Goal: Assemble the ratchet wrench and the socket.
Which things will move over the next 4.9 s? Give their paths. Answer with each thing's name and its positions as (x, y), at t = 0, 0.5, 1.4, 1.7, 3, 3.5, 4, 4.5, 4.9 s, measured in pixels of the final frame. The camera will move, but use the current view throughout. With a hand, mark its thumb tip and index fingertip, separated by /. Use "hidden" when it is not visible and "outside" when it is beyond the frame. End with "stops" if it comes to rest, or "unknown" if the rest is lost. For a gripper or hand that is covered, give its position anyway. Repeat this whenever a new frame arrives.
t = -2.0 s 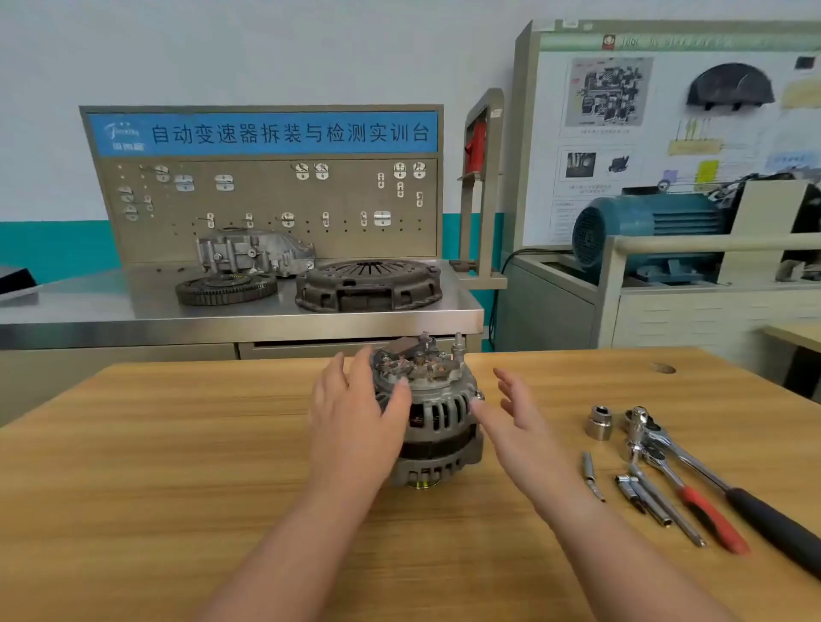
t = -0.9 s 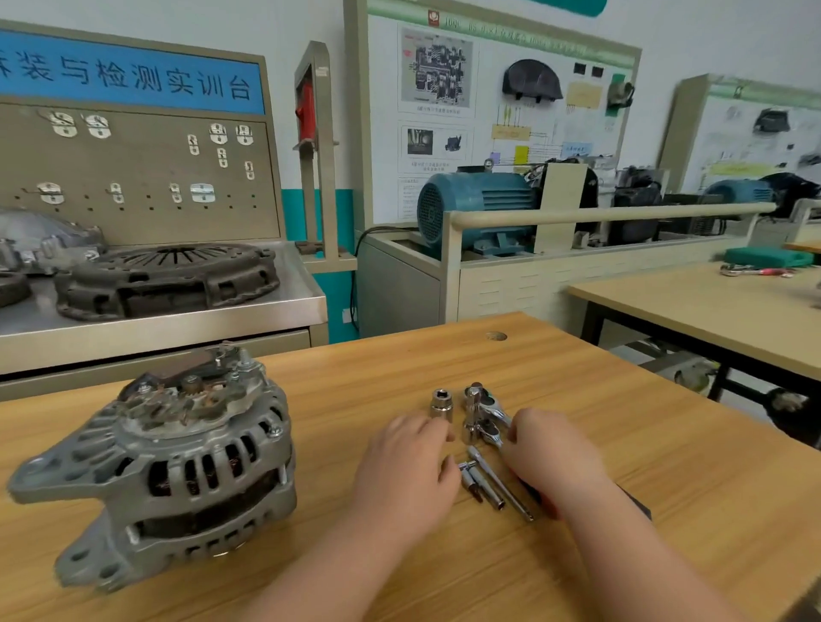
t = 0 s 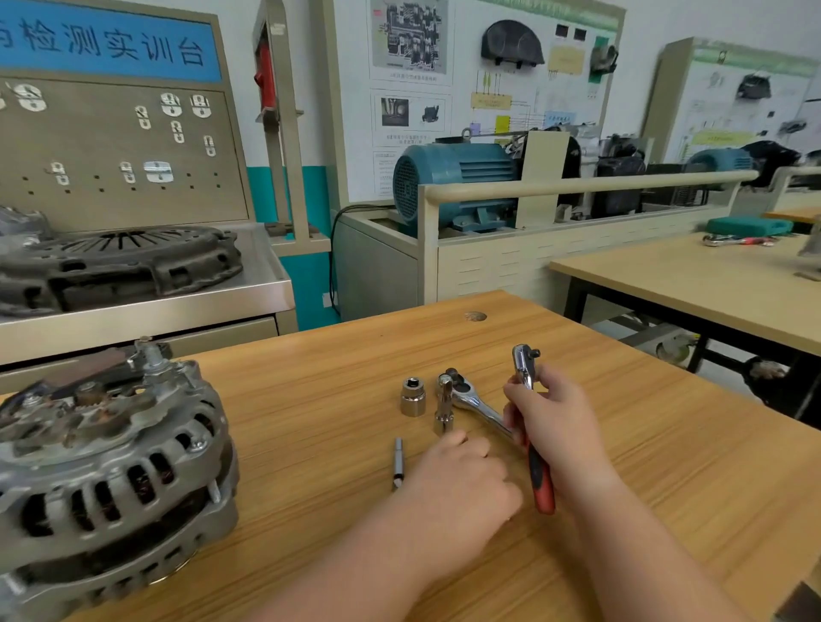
red-handled ratchet wrench: (534, 433) (543, 422) (429, 429) (431, 433) (465, 446) (449, 459) (448, 463) (455, 457) (476, 446)
chrome extension bar: (486, 464) (500, 445) (379, 355) (389, 355) (445, 338) (422, 353) (418, 359) (428, 352) (451, 342)
slim deep chrome socket: (398, 458) (398, 458) (398, 458) (398, 458) (396, 446) (380, 423) (371, 397) (371, 409) (388, 442)
left hand: (489, 488)/(498, 495) (493, 451)/(500, 456) (349, 362)/(357, 356) (353, 359)/(360, 348) (410, 449)/(398, 425) (389, 425)/(389, 432) (393, 407)/(391, 388) (396, 408)/(396, 403) (414, 441)/(410, 423)
right hand: (506, 387)/(504, 388) (520, 356)/(518, 344) (430, 347)/(413, 333) (432, 348)/(417, 333) (467, 343)/(471, 352) (446, 358)/(451, 363) (441, 365)/(443, 367) (449, 356)/(457, 363) (472, 346)/(476, 353)

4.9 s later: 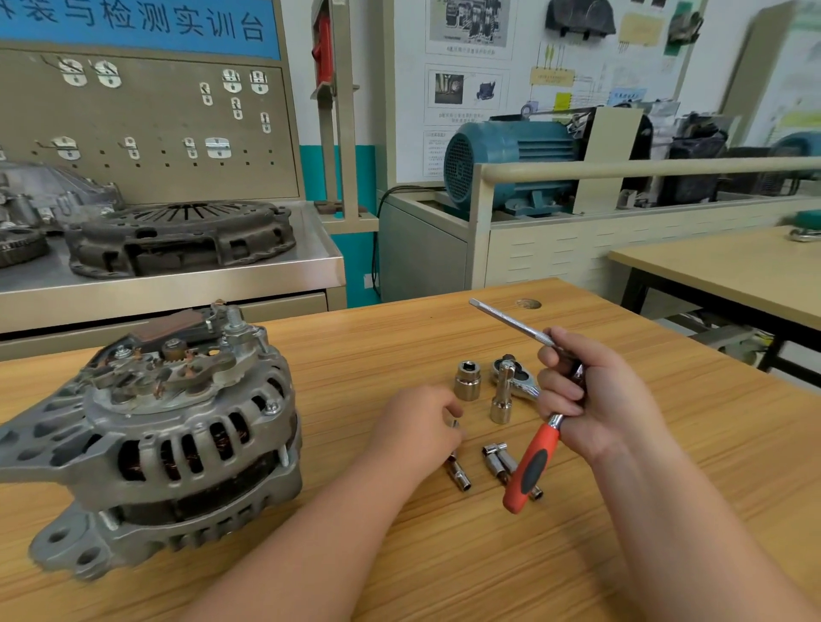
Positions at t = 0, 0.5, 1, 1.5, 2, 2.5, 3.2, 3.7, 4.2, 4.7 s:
red-handled ratchet wrench: (546, 436) (557, 429) (564, 429) (572, 424) (571, 424) (549, 438) (544, 456) (536, 455) (523, 403) (418, 307)
chrome extension bar: (518, 326) (533, 320) (540, 319) (553, 315) (550, 316) (514, 330) (485, 348) (483, 349) (444, 297) (286, 257)
grey metal generator (alternator): (167, 439) (167, 439) (167, 439) (167, 439) (167, 439) (167, 439) (167, 439) (167, 439) (167, 439) (199, 437)
slim deep chrome socket: (454, 423) (439, 432) stops
small short chrome socket: (494, 448) (494, 448) (494, 448) (494, 448) (482, 400) (469, 349) (436, 334) (434, 336) (358, 292) (182, 313)
left hand: (469, 426)/(465, 407) (454, 441)/(467, 436) (464, 476)/(472, 453) (496, 429)/(496, 428) (501, 439)/(489, 434) (481, 357)/(488, 351) (433, 320)/(438, 334) (437, 322)/(437, 340) (350, 307)/(383, 327) (79, 346)/(96, 345)
right hand: (542, 331)/(547, 339) (557, 327)/(564, 334) (564, 326)/(569, 331) (576, 321)/(580, 328) (573, 321)/(577, 328) (537, 333)/(543, 341) (515, 352)/(534, 361) (509, 352)/(529, 358) (499, 288)/(493, 288) (316, 204)/(307, 172)

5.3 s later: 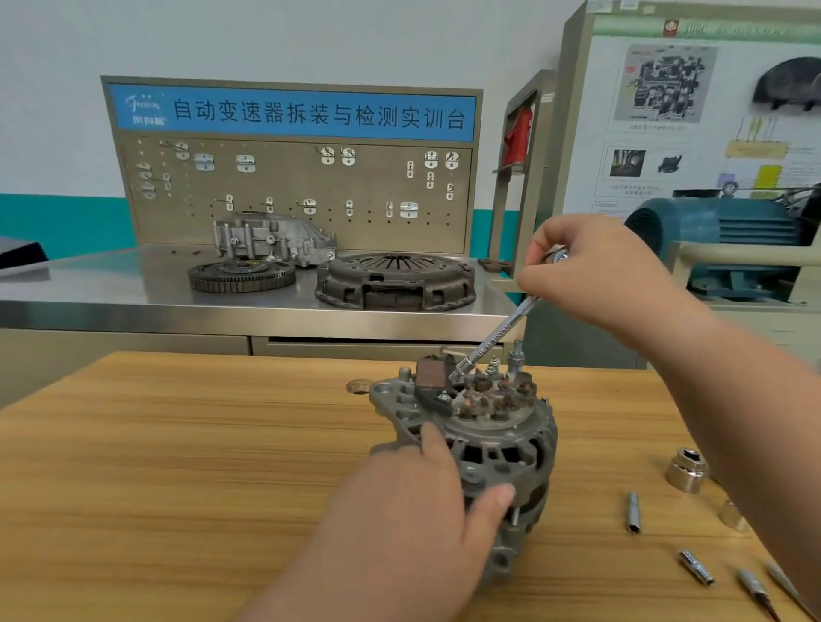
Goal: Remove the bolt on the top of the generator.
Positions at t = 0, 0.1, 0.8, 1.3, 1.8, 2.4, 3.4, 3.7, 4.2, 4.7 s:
red-handled ratchet wrench: (559, 257) (558, 250) (560, 246) (558, 243) (595, 247) (649, 253) (622, 253) (641, 267) (655, 273) (628, 282)
chrome extension bar: (504, 327) (509, 324) (532, 324) (536, 325) (517, 328) (508, 329) (511, 311) (510, 306) (513, 311) (504, 317)
grey metal generator (alternator): (472, 455) (469, 457) (481, 457) (484, 457) (483, 461) (500, 459) stops
small short chrome socket: (460, 371) (467, 371) (497, 387) (506, 388) (504, 392) hidden hidden hidden hidden (502, 388)
left hand: (520, 478)/(455, 402) (530, 504)/(471, 421) (590, 530)/(571, 424) (600, 536)/(586, 424) (599, 526)/(588, 416) (512, 358)/(517, 384) (504, 326)/(519, 359) (520, 320)/(524, 346) (510, 334)/(518, 362) (509, 342)/(527, 342)
right hand: (523, 272)/(522, 274) (525, 269)/(523, 273) (538, 264)/(534, 275) (539, 264)/(539, 274) (513, 259)/(515, 267) (471, 249)/(489, 257) (561, 249)/(532, 227) (527, 229)/(509, 207) (533, 244)/(525, 221) (510, 241)/(500, 212)

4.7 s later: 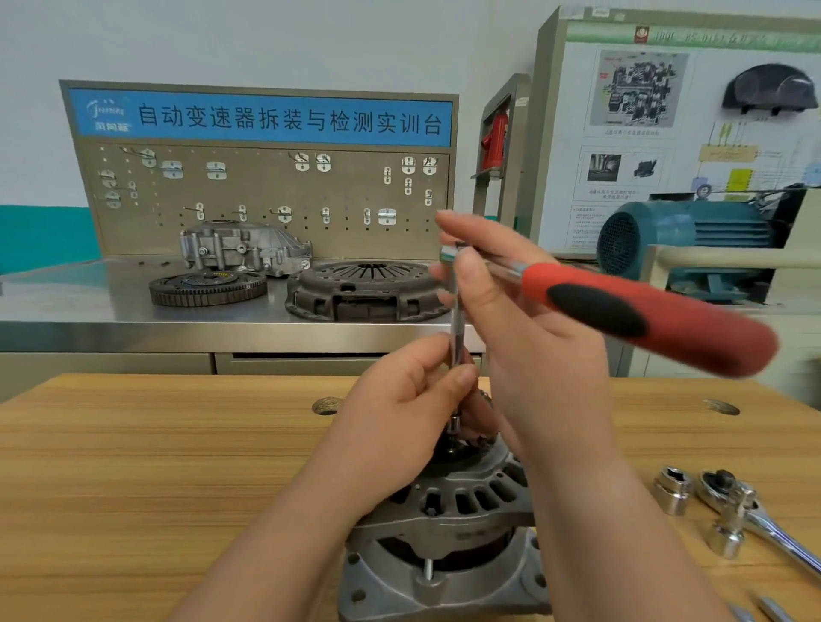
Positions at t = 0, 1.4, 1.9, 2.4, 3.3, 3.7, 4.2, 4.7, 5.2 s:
red-handled ratchet wrench: (590, 300) (608, 288) (595, 321) (611, 321) (563, 252) (580, 258) (603, 265) stops
left hand: (469, 364)/(490, 364) (475, 372)/(495, 396) (469, 376)/(499, 388) (473, 379)/(497, 385) (468, 364)/(493, 382) (468, 357)/(495, 371) (473, 358)/(490, 376) (474, 364)/(487, 375) (478, 361)/(478, 367)
right hand: (454, 252)/(440, 219) (463, 249)/(460, 208) (449, 256)/(445, 207) (455, 254)/(442, 207) (508, 227)/(437, 209) unknown

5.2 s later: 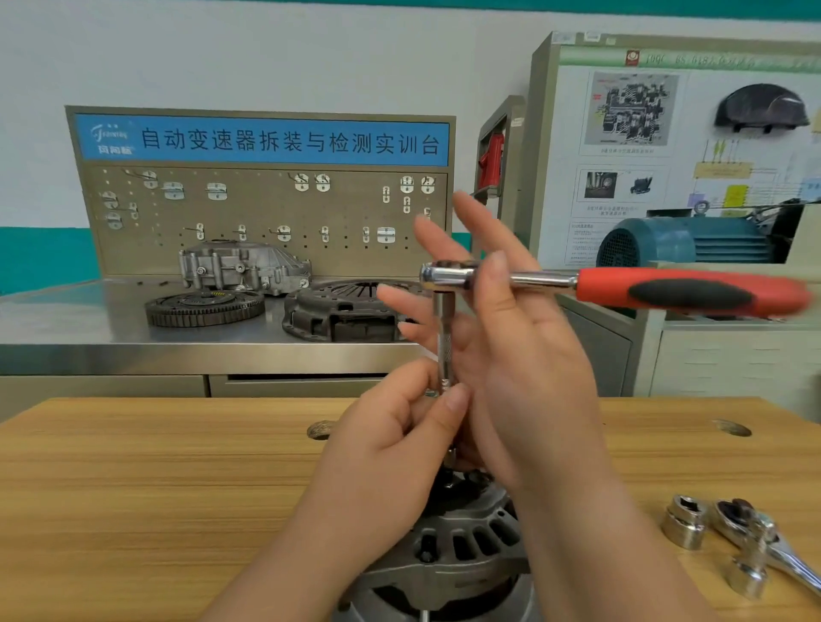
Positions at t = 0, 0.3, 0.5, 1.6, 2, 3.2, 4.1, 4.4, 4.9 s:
red-handled ratchet wrench: (603, 286) (613, 321) (615, 292) (565, 274) (596, 281) (584, 277) (622, 315) (535, 267) (542, 270)
left hand: (475, 391)/(476, 395) (466, 389)/(485, 388) (474, 387)/(480, 399) (470, 395)/(487, 404) (471, 391)/(493, 393) (462, 401)/(493, 394) (471, 410)/(484, 402) (470, 399)/(505, 386) (469, 408)/(494, 391)
right hand: (475, 252)/(439, 208) (445, 271)/(429, 210) (456, 259)/(450, 197) (493, 258)/(439, 233) (480, 251)/(441, 214) (473, 251)/(440, 214) (450, 266)/(440, 225) (494, 260)/(416, 251) (505, 257)/(422, 237)

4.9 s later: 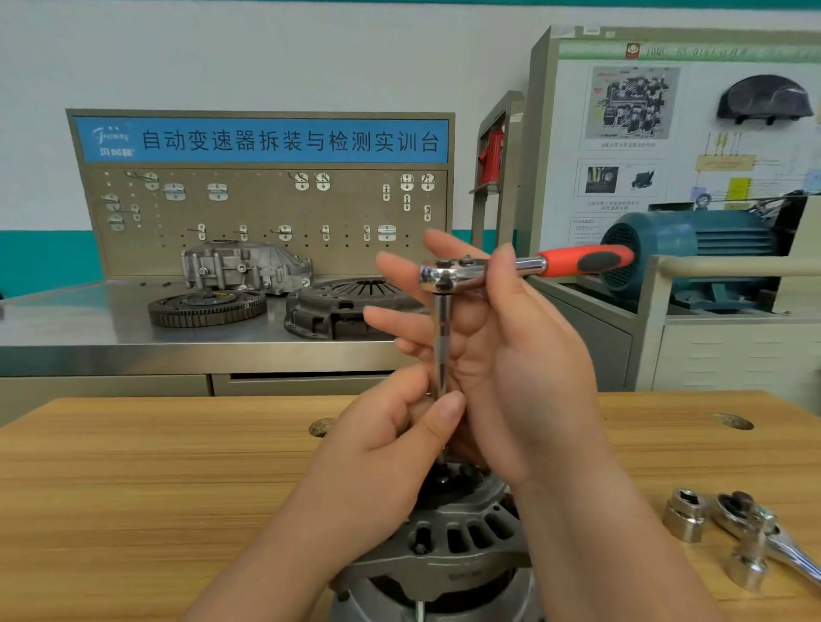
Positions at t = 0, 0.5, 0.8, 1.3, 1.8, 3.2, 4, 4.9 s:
red-handled ratchet wrench: (534, 264) (532, 262) (604, 331) (605, 324) (606, 300) (541, 265) (568, 273) (581, 303)
left hand: (463, 402)/(490, 385) (465, 395)/(479, 391) (459, 403)/(473, 407) (458, 400)/(476, 401) (462, 401)/(488, 391) (461, 397)/(488, 387) (461, 390)/(474, 399) (459, 404)/(475, 406)
right hand: (496, 252)/(416, 233) (500, 244)/(415, 234) (437, 261)/(420, 208) (431, 265)/(410, 216) (442, 270)/(425, 223) (466, 251)/(425, 229) (472, 249)/(432, 223) (447, 270)/(425, 216)

